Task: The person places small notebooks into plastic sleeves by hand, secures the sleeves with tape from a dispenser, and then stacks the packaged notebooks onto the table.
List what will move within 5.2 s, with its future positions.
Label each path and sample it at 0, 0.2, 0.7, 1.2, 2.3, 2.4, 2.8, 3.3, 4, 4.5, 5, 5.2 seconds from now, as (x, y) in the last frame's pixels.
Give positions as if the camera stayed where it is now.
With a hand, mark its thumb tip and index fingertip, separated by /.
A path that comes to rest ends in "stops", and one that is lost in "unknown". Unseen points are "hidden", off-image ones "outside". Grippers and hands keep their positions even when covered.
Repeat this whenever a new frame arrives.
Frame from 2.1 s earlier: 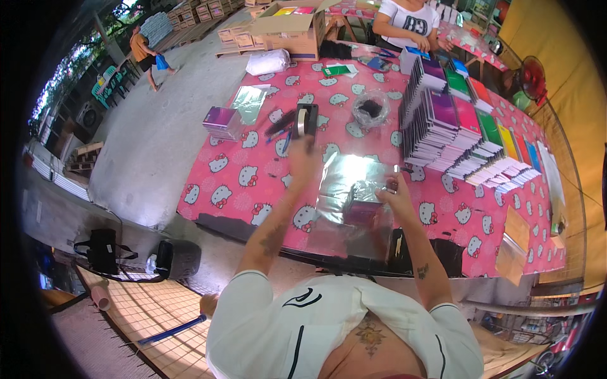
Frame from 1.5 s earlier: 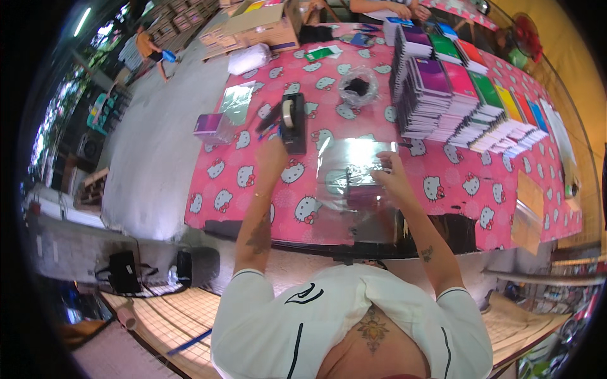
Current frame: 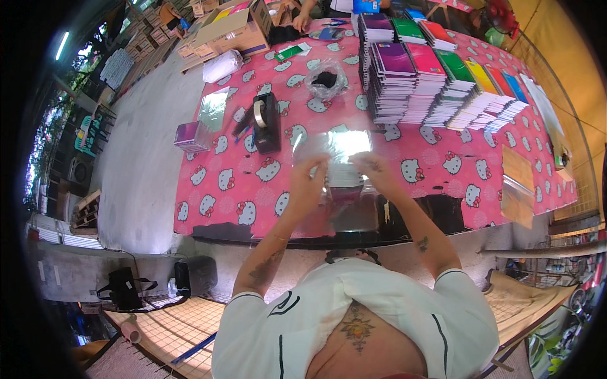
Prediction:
plastic-wrapped pack of notebooks: (344, 180) (334, 181) (312, 183) (311, 179) (345, 187) (347, 188) (349, 192) (357, 181) (341, 182) (351, 179) (319, 173) (221, 134)
left hand: (327, 168)/(325, 157) (267, 135)/(259, 131) (262, 146)/(260, 145) (318, 173)/(324, 165) (338, 179)/(342, 159) (340, 185)/(344, 166) (341, 180)/(339, 171) (342, 168)/(339, 157) (255, 153)/(257, 154) (339, 166)/(336, 151) (329, 194)/(320, 169) (224, 141)/(220, 139)
right hand: (353, 167)/(350, 158) (347, 167)/(349, 153) (321, 184)/(326, 173) (324, 192)/(332, 176) (347, 190)/(344, 157) (350, 194)/(347, 163) (348, 185)/(348, 166) (345, 181)/(347, 163) (342, 177)/(343, 161) (348, 176)/(352, 159) (338, 188)/(347, 156) (329, 169)/(332, 141)

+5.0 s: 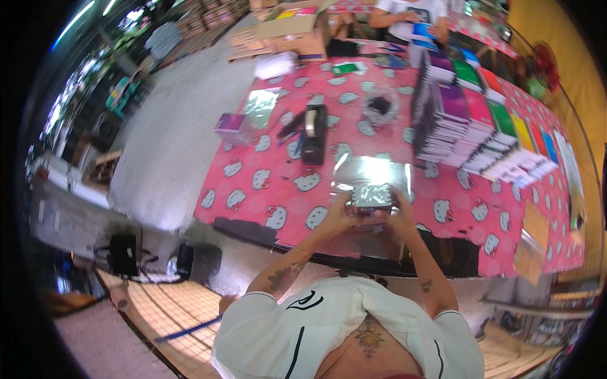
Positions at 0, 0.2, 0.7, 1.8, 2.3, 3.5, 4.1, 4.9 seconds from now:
plastic-wrapped pack of notebooks: (371, 201) (276, 139) (243, 112) (232, 122) stops
blue notebook: hidden hidden (555, 148) (511, 225) (509, 229) (509, 229) (509, 229) hidden
red notebook: hidden hidden (542, 141) (549, 201) (505, 244) stops
yellow notebook: hidden hidden hidden (548, 143) (543, 145) (502, 214) (503, 219) hidden
pink notebook: hidden hidden hidden (521, 122) (510, 119) (483, 236) (464, 235) (464, 235)
green notebook: hidden hidden hidden (511, 122) (511, 122) (524, 169) (495, 233) hidden
green notebook: hidden hidden hidden hidden hidden (526, 130) (514, 126) (516, 240)
left hand: (362, 218)/(358, 193) (270, 144)/(264, 140) (231, 116)/(241, 122) (544, 183)/(547, 174) (478, 127)/(485, 110) (517, 184)/(522, 172) (487, 134)/(495, 124) (466, 161)/(473, 142)
right hand: (373, 215)/(387, 185) (370, 195)/(378, 169) (416, 220)/(419, 210) (490, 241)/(492, 233) (513, 160)/(514, 145) (488, 224)/(486, 223) (550, 171)/(554, 163) (501, 209)/(505, 199)

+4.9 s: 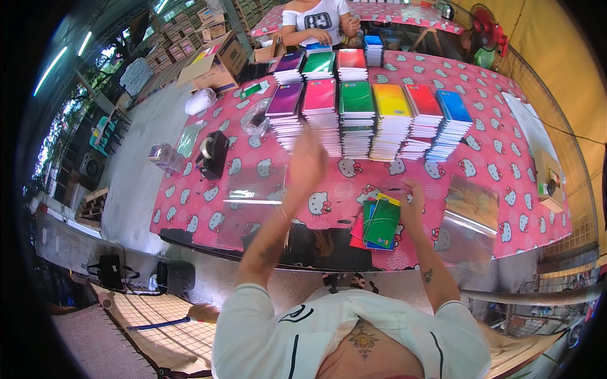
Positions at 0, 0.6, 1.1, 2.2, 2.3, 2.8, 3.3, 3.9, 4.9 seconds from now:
stack of assorted small notebooks: hidden hidden hidden (334, 226) (326, 228) (326, 232) (333, 233) (245, 204) (246, 199)
purple notebook: (285, 99) (283, 101) (373, 209) hidden hidden hidden hidden hidden hidden
left hand: (320, 149)/(317, 128) (271, 105)/(257, 103) (367, 195)/(385, 188) (332, 247)/(325, 216) (331, 245)/(319, 212) (329, 249)/(321, 218) (338, 254)/(334, 212) (243, 194)/(241, 197) (242, 240)/(241, 234)
right hand: (402, 192)/(404, 181) (398, 191)/(401, 183) (405, 211)/(395, 210) (355, 232)/(355, 204) (328, 245)/(345, 213) (317, 247)/(335, 221) (327, 244)/(337, 220) (282, 219)/(282, 192) (275, 242)/(275, 238)

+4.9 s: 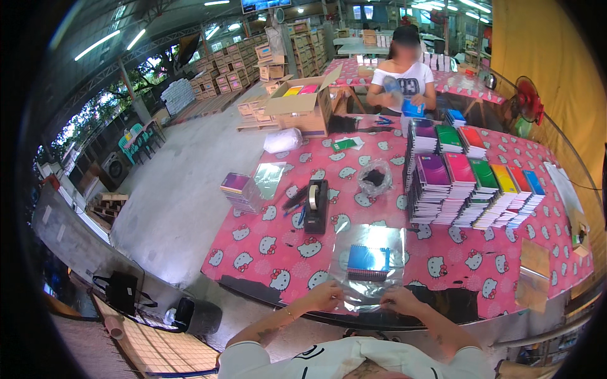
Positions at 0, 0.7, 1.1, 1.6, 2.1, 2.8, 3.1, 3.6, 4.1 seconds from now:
clear plastic sheet: (368, 268) (369, 263) (370, 267) (370, 256) stops
left hand: (341, 303)/(339, 296) (345, 299)/(342, 294) (347, 297)/(345, 293) (335, 260)/(336, 260) (336, 252)/(337, 254) (339, 252)/(340, 255) (368, 232)/(366, 231) (367, 236)/(369, 230) (368, 240)/(369, 235)
right hand: (384, 305)/(383, 301) (381, 299)/(383, 295) (383, 303)/(386, 298) (391, 279)/(392, 271) (390, 260)/(389, 264) (352, 289)/(360, 268) stops

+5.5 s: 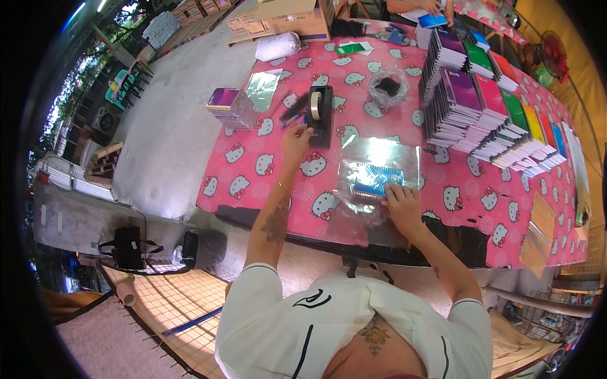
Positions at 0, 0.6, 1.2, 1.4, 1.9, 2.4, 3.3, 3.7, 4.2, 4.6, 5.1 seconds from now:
stack of assorted small notebooks: (377, 182) (377, 182) (381, 182) (382, 182) (378, 181) (379, 181) (395, 188) (393, 185) stops
left hand: (307, 127)/(305, 126) (311, 143)/(310, 143) (304, 146)/(296, 144) (373, 180)/(365, 179) (376, 187)/(357, 186) (377, 187)/(360, 184) (312, 130)/(311, 130) (308, 140)/(304, 139) (371, 169)/(379, 165) (395, 170)/(404, 156) (380, 174)/(383, 157)
right hand: (385, 203)/(389, 186) (384, 203)/(387, 186) (386, 203)/(390, 186) (384, 203)/(388, 189) (386, 197)/(392, 181) (388, 180)/(394, 166) (405, 186)/(407, 175) (382, 188)/(383, 169) (392, 187)/(402, 166) (392, 204)/(391, 186) (397, 179)/(394, 160)

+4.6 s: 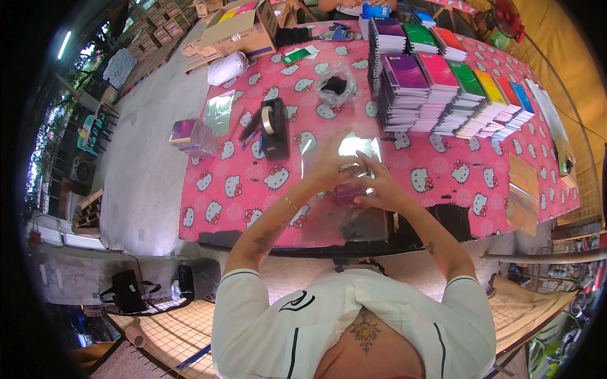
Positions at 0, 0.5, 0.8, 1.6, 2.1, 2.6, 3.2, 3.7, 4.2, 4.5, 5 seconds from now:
clear plastic sheet: (349, 178) (349, 176) (352, 183) (349, 179) (353, 178) (347, 179) (356, 183) (351, 186) (341, 189) (340, 189) (354, 189)
left hand: (354, 166)/(359, 150) (340, 173)/(341, 155) (344, 185)/(342, 171) (281, 139)/(274, 137) (266, 154)/(261, 157) (347, 162)/(345, 165) (359, 185)/(347, 159) (295, 149)/(291, 140) (273, 152)/(274, 154) (304, 173)/(306, 168) (337, 181)/(344, 177)
right hand: (358, 199)/(352, 182) (357, 175)/(351, 156) (357, 186)/(356, 175) (357, 173)/(364, 153) (362, 172)/(367, 155) (355, 173)/(361, 153) (359, 201)/(348, 200) (367, 173)/(365, 159) (339, 201)/(343, 188) (339, 200)/(344, 185) (367, 203)/(372, 177)

